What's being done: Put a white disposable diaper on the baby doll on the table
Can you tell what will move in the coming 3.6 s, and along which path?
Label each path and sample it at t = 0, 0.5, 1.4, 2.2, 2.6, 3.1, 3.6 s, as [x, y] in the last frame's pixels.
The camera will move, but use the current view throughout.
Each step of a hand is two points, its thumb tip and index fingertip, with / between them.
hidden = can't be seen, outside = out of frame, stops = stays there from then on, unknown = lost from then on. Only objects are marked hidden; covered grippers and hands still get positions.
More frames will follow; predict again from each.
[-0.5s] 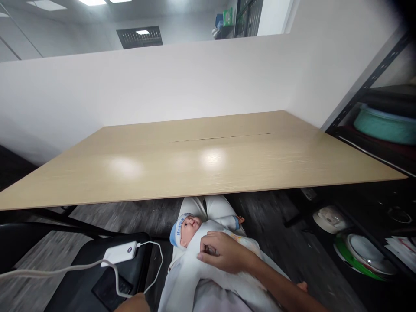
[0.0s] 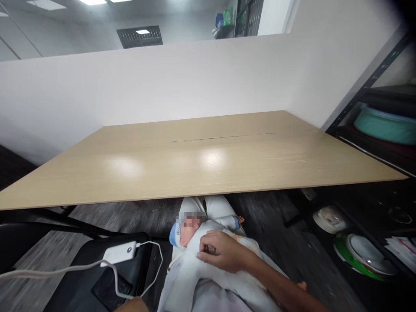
baby doll in white outfit: [218, 250] [224, 263] [213, 258] [213, 258] [213, 258] [213, 258] [220, 256]
white disposable diaper: [250, 276] [250, 276] [250, 276] [250, 276] [250, 276] [237, 261] [245, 259]
right hand: [199, 258]/[207, 258] [200, 252]/[206, 258] [215, 242]/[209, 242] [216, 246]/[209, 243] [219, 236]/[215, 234] [238, 233]/[238, 232] [237, 221]/[235, 223]

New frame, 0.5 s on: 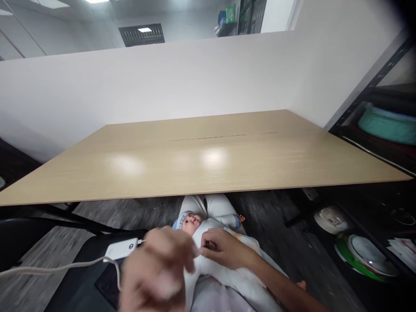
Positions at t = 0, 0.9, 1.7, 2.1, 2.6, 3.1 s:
baby doll in white outfit: [224, 260] [214, 254] [214, 254] [214, 254] [214, 254] [220, 252]
white disposable diaper: [247, 245] [247, 245] [247, 245] [247, 245] [237, 259] [245, 257]
left hand: [195, 238]/[179, 246] [201, 236]/[195, 235] [204, 240]/[188, 240] [202, 236]/[192, 234] [195, 239]/[190, 244] [232, 247]/[233, 245]
right hand: [201, 250]/[207, 255] [216, 239]/[210, 239] [216, 243]/[209, 240] [220, 233]/[216, 232] [239, 231]/[238, 230] [238, 219]/[236, 221]

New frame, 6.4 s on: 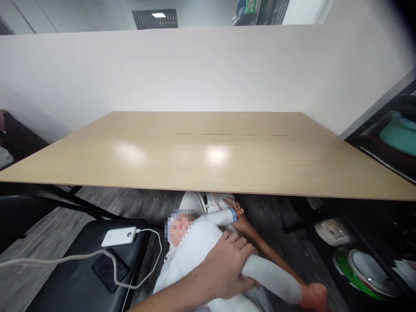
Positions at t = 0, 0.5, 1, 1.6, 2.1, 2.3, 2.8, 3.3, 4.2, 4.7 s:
baby doll in white outfit: [205, 247] [205, 247] [205, 246] [208, 248] [221, 279] [232, 265] [230, 201] [222, 171] [212, 129] [213, 127]
left hand: [260, 292]/[255, 259] [261, 292]/[253, 259] [260, 292]/[255, 259] [265, 307]/[263, 273] [175, 289]/[169, 269] [183, 246]/[174, 218] [200, 189]/[197, 173] [194, 163]/[188, 158] [191, 129]/[186, 124] [187, 130]/[186, 125]

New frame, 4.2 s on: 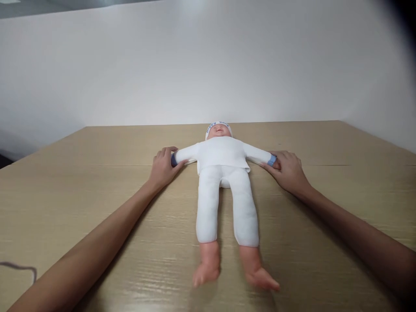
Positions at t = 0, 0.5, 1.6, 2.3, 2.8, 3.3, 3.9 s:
baby doll in white outfit: [222, 160] [222, 155] [238, 186] stops
left hand: [186, 160]/[179, 151] [180, 160]/[178, 150] outside unknown
right hand: [261, 163]/[266, 156] [263, 159]/[265, 151] outside unknown

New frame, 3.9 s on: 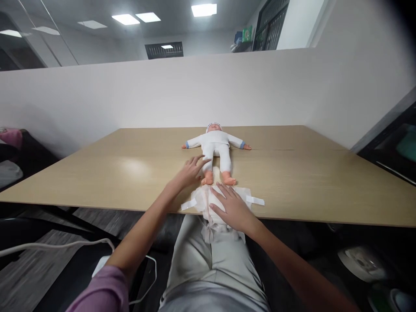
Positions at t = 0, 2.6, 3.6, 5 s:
baby doll in white outfit: [216, 143] [207, 126] [211, 139] [211, 134]
white disposable diaper: [218, 212] [213, 162] [213, 162] [214, 157]
left hand: [198, 175]/[210, 162] [223, 132]/[225, 126] [196, 169]/[204, 161] [203, 154]/[205, 156]
right hand: [211, 205]/[211, 188] [220, 147]/[219, 150] [236, 164]/[228, 165] [228, 156]/[224, 157]

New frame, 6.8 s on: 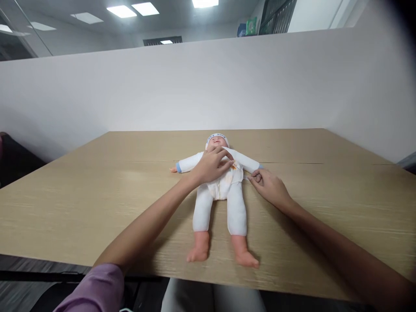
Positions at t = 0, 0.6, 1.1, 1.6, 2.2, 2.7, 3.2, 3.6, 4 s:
white disposable diaper: [222, 184] [221, 185] [221, 186] [221, 185] [221, 182] [216, 180] [213, 184] [217, 185] [218, 184]
left hand: [232, 162]/[231, 162] [242, 172]/[235, 164] [242, 178]/[234, 165] [241, 178]/[234, 164] [231, 167]/[231, 154] [192, 178]/[187, 178] [188, 166]/[183, 175] [209, 160]/[202, 169] [208, 163]/[205, 165]
right hand: [251, 177]/[254, 178] [248, 180]/[255, 181] [247, 181]/[255, 187] [235, 162]/[243, 168] [237, 181]/[230, 165] [227, 170]/[223, 164] [204, 169]/[212, 167] [203, 171]/[213, 170] [211, 164]/[215, 167]

